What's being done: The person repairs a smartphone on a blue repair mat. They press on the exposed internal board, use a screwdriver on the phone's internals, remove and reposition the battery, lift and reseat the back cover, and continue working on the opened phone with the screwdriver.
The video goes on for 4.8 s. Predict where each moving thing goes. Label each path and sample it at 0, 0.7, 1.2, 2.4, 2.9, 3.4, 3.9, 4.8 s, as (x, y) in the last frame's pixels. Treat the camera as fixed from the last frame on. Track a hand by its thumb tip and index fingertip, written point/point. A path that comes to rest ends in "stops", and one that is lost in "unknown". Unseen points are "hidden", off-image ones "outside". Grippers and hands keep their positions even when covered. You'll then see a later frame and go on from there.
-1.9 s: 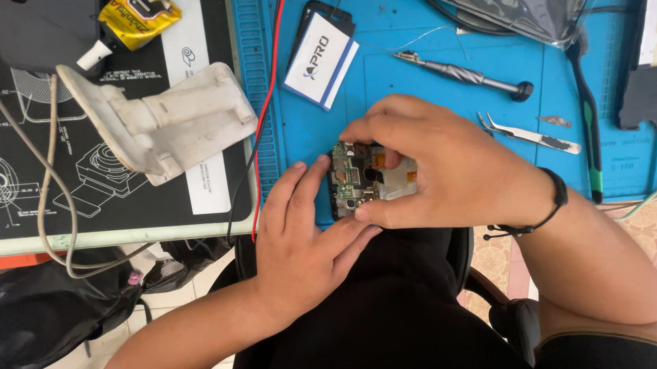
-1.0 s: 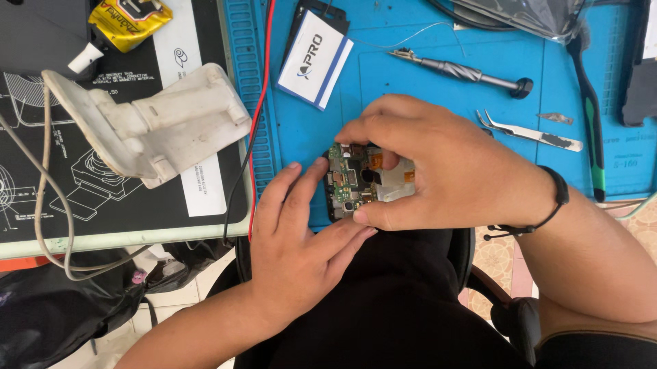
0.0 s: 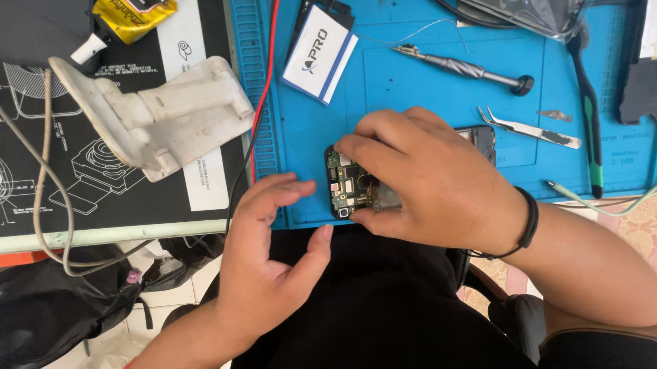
green phone circuit board: (349, 184) (445, 176) (420, 170) (389, 154) (390, 163) (390, 168) (385, 168) (385, 172)
left hand: (338, 231)/(308, 191) (462, 205)/(443, 163) (465, 215)/(431, 153) (410, 189)/(388, 149) (404, 192)/(388, 169) (407, 194)/(391, 172) (405, 194)/(377, 140) (416, 195)/(380, 140)
right hand: (376, 218)/(354, 147) (505, 224)/(504, 113) (478, 223)/(460, 108) (435, 167)/(435, 89) (454, 183)/(457, 161) (447, 197)/(449, 177) (439, 207)/(427, 182) (459, 211)/(461, 175)

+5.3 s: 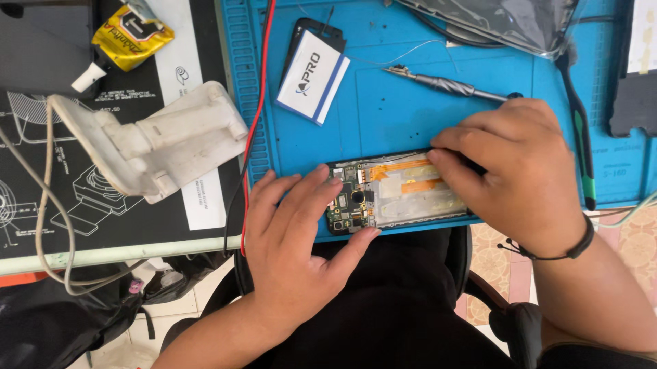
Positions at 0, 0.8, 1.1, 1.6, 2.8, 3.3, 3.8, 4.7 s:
left hand: (370, 227)/(333, 184) (375, 225)/(346, 186) (372, 221)/(343, 182) (365, 220)/(340, 182) (360, 224)/(337, 184) (363, 228)/(340, 188) (363, 229)/(340, 188) (348, 239)/(286, 177)
right hand: (436, 154)/(443, 147) (465, 164)/(446, 143) (448, 164)/(434, 140) (423, 172)/(404, 148) (428, 169)/(397, 151) (423, 171)/(395, 154) (394, 175)/(371, 160) (363, 227)/(344, 174)

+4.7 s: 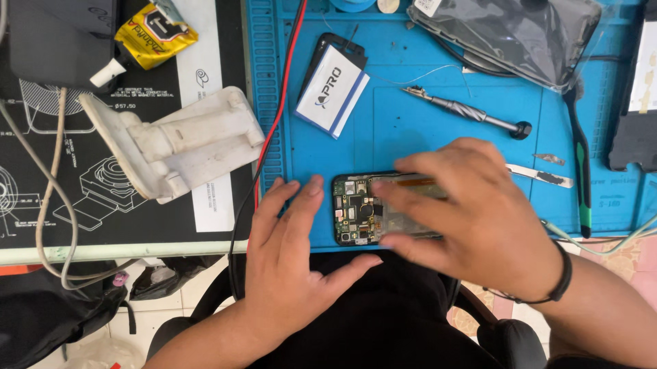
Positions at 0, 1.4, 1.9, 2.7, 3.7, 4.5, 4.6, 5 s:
silver precision screwdriver: (467, 112) (467, 112) (467, 112) (467, 112) (462, 115) (499, 233) (489, 238) (477, 246)
left hand: (370, 253)/(319, 189) (360, 252)/(338, 214) (356, 254)/(348, 209) (353, 256)/(352, 215) (375, 287)/(345, 230) (386, 269)/(379, 248) (403, 275)/(400, 250) (403, 274)/(401, 252)
right hand: (390, 244)/(377, 190) (366, 254)/(352, 199) (366, 275)/(356, 202) (371, 295)/(371, 233) (478, 131)/(483, 117) (486, 247)/(515, 233) (478, 254)/(509, 239) (470, 265)/(493, 241)

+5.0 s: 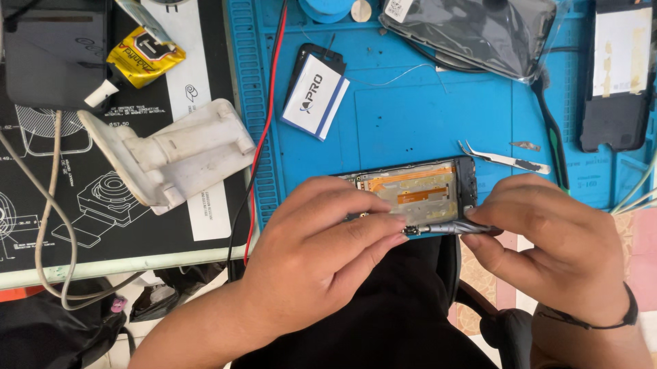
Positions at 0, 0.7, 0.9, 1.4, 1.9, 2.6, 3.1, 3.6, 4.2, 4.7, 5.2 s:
silver precision screwdriver: (470, 227) (464, 241) (464, 245) (453, 262) (526, 207) (489, 117) (464, 181) (461, 125) (462, 89) (481, 206) (458, 226)
left hand: (399, 244)/(395, 221) (384, 249)/(378, 237) (383, 258)/(375, 244) (375, 277)/(371, 264) (375, 267)/(352, 206) (362, 243)/(337, 196) (349, 210)/(337, 197) (356, 203)/(336, 202) (338, 206)/(308, 178) (367, 246)/(314, 179) (349, 248)/(289, 248)
right hand: (463, 237)/(481, 210) (465, 256)/(477, 227) (464, 263)/(473, 232) (464, 272)/(457, 248) (531, 228)/(531, 186) (504, 130)/(502, 107) (494, 177)/(483, 157) (476, 131)/(482, 110) (481, 88)/(486, 73) (511, 197)/(500, 186) (488, 227)/(488, 209)

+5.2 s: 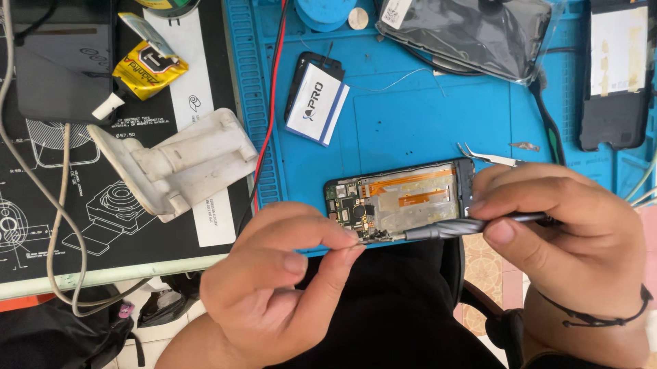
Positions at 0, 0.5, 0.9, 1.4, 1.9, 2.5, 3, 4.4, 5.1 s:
silver precision screwdriver: (460, 228) (448, 229) (433, 240) (439, 242) (438, 248) (437, 244) (442, 248) (421, 181) (383, 178)
left hand: (353, 251)/(294, 253) (348, 267)/(267, 256) (345, 268)/(254, 260) (353, 272)/(263, 269) (352, 280)/(272, 279) (330, 277)/(237, 266) (337, 276)/(244, 252) (381, 260)/(348, 191) (376, 253)/(342, 191)
right hand: (490, 228)/(489, 210) (492, 218)/(473, 210) (476, 230)/(460, 226) (484, 231)/(466, 227) (488, 234)/(462, 234) (488, 230)/(467, 225) (489, 239)/(477, 232) (443, 191)/(448, 178) (401, 191)/(410, 175)

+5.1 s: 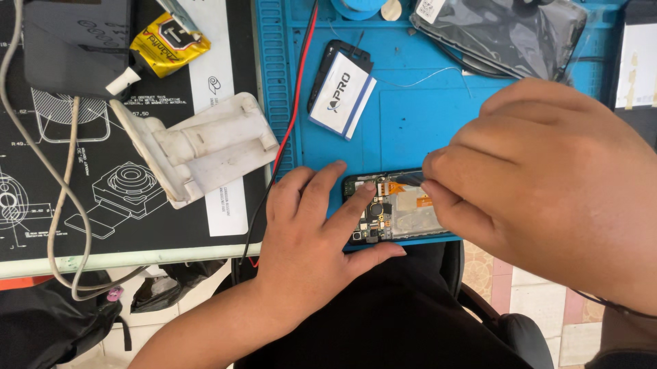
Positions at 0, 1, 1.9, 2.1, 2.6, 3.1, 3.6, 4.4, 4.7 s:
silver precision screwdriver: (417, 179) (402, 175) (398, 175) (405, 175) (476, 60) (488, 179) (454, 220) (520, 241) (456, 255)
left hand: (396, 254)/(366, 189) (377, 253)/(366, 187) (377, 251)/(364, 186) (375, 254)/(363, 186) (389, 255)/(360, 199) (375, 220)/(318, 168) (365, 239)/(315, 203) (377, 255)/(349, 187) (366, 225)/(355, 161)
right hand: (435, 194)/(446, 178) (421, 204)/(439, 173) (422, 201)/(435, 175) (417, 195)/(447, 177) (472, 73)/(492, 57) (501, 193)/(512, 172) (473, 229)/(473, 214) (540, 276)/(540, 239) (489, 282)/(485, 265)

